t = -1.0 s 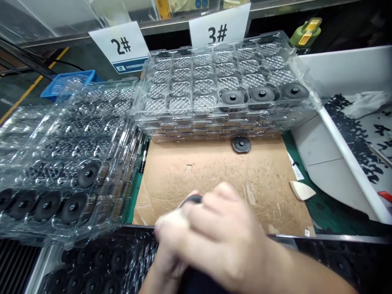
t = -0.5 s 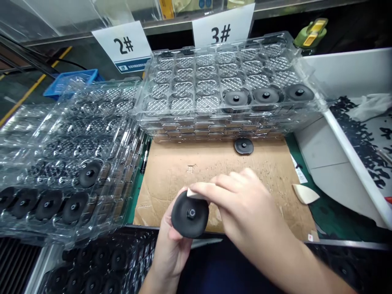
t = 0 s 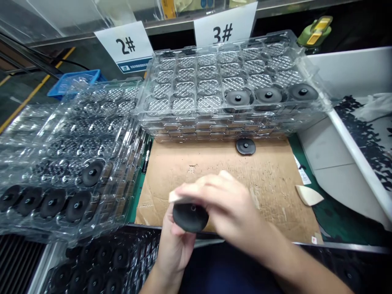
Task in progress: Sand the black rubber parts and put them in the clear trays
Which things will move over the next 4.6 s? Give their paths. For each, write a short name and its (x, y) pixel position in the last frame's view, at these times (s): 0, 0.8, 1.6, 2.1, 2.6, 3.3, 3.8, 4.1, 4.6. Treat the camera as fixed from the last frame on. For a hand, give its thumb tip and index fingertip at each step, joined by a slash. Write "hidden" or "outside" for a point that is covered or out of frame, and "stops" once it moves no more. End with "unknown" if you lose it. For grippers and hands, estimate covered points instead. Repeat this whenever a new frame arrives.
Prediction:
black rubber disc: (191, 214) (185, 209) (187, 215) (189, 214) (191, 212) (190, 213) (187, 214) (193, 215) (208, 246)
cream wedge sanding sponge: (177, 196) (188, 224) (187, 205) (219, 205) (203, 206) (239, 200) (181, 211) (210, 208) (174, 236)
left hand: (181, 213)/(183, 188) (185, 213)/(179, 192) (179, 222)/(177, 193) (169, 224)/(183, 190) (187, 222)/(186, 193) (180, 222)/(182, 190) (186, 215)/(182, 189) (183, 222)/(186, 193) (193, 214)/(219, 215)
right hand: (204, 198)/(182, 195) (189, 224)/(174, 221) (215, 207)/(191, 204) (225, 201)/(215, 196) (209, 208)/(192, 203) (240, 199)/(232, 186) (194, 224)/(175, 216) (216, 220)/(199, 213) (205, 222)/(184, 222)

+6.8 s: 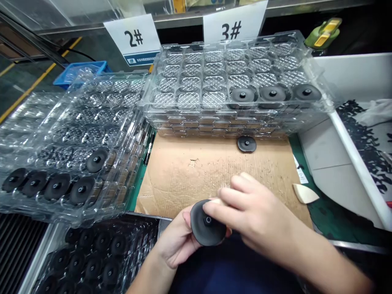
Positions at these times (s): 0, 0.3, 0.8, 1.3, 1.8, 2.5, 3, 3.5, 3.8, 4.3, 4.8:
black rubber disc: (208, 222) (201, 226) (205, 215) (185, 189) (192, 192) (182, 201) (190, 203) (195, 199) (193, 201) (190, 203) (209, 234)
cream wedge sanding sponge: (216, 203) (213, 206) (207, 197) (210, 192) (190, 201) (222, 198) (228, 193) (231, 191) (197, 212) (206, 220) (208, 220)
left hand: (203, 210)/(219, 211) (200, 216)/(211, 214) (194, 210)/(208, 199) (175, 197)/(176, 173) (191, 200)/(187, 178) (170, 204)/(179, 181) (173, 208)/(189, 182) (182, 212)/(190, 180) (196, 209)/(189, 181) (185, 212)/(185, 182) (198, 222)/(220, 204)
right hand: (212, 221)/(205, 218) (208, 223)/(207, 224) (225, 198)/(207, 199) (214, 195)/(203, 179) (203, 209)/(187, 199) (222, 193)/(212, 189) (226, 200)/(224, 184) (228, 197)/(220, 185) (204, 228)/(185, 214) (213, 225)/(194, 215) (236, 227)/(212, 222)

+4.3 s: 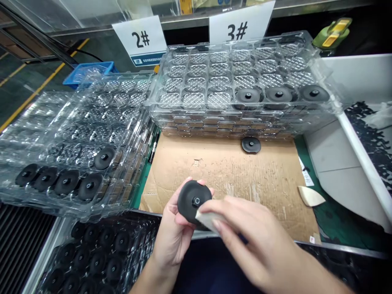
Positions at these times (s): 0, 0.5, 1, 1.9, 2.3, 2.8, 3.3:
black rubber disc: (195, 202) (214, 232) (217, 236) (220, 215) (223, 218) (222, 190) (273, 189)
cream wedge sanding sponge: (209, 220) (213, 219) (217, 216) (217, 188) stops
left hand: (190, 210)/(190, 181) (203, 219)/(224, 203) (219, 223)/(235, 217) (224, 233)/(192, 183) (226, 230)/(216, 189) (225, 201)/(213, 171) (279, 195)/(262, 172)
right hand: (218, 224)/(200, 212) (242, 226)/(218, 220) (231, 225)/(214, 227) (235, 199)/(229, 183) (238, 225)/(227, 213) (239, 202)/(229, 189) (284, 201)/(276, 191)

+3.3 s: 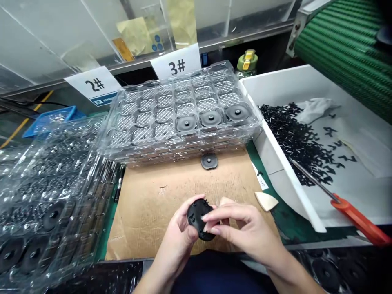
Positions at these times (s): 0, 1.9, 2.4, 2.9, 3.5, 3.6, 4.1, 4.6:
cream wedge sanding sponge: (227, 204) (227, 204) (227, 204) (227, 204) (227, 204) (215, 208) (182, 220) (124, 246)
black rubber disc: hidden (377, 39) (381, 44) (213, 195) (161, 225) (159, 225) (156, 222) (161, 223)

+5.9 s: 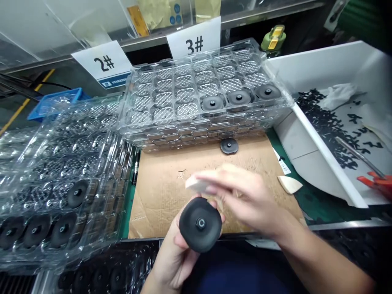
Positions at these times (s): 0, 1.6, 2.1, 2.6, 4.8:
cream wedge sanding sponge: (198, 184) (208, 209) (199, 206) (180, 195) hidden
black rubber disc: (200, 224) (182, 223) (189, 221) (190, 212) (194, 239)
left hand: (190, 231)/(200, 199) (158, 228)/(176, 199) (174, 227)/(188, 196) (174, 219)/(182, 191) (181, 225)/(193, 215)
right hand: (214, 198)/(195, 191) (215, 207)/(204, 197) (205, 210)/(181, 206) (204, 204)/(183, 200) (187, 236)/(163, 241)

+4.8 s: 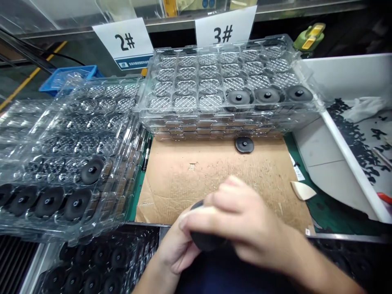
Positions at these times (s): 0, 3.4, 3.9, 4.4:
black rubber disc: (206, 230) outside outside (176, 197)
left hand: (205, 214)/(215, 207) outside/(109, 252) outside (174, 203)/(166, 214)

